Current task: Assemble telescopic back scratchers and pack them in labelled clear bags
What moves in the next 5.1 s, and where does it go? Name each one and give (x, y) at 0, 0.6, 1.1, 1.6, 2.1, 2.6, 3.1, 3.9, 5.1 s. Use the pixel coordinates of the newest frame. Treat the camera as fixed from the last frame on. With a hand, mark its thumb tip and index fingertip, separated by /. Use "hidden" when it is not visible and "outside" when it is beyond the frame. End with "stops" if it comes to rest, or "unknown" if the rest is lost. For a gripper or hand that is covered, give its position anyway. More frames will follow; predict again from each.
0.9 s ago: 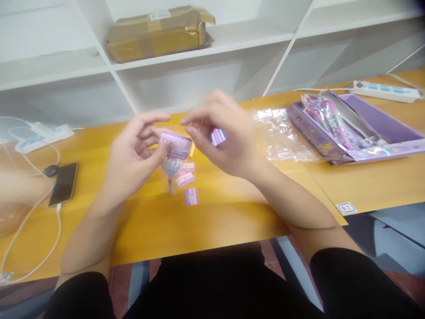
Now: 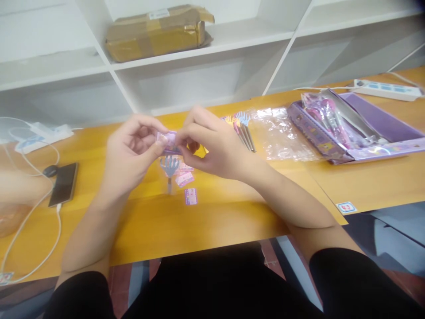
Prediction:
right hand: (185, 143)/(179, 149) (185, 148)/(183, 156) (176, 144)/(186, 138) (172, 144)/(185, 147) (172, 145)/(184, 148) (174, 144)/(185, 147) (178, 143)/(186, 147) (186, 146)/(184, 146) (176, 190)/(178, 181)

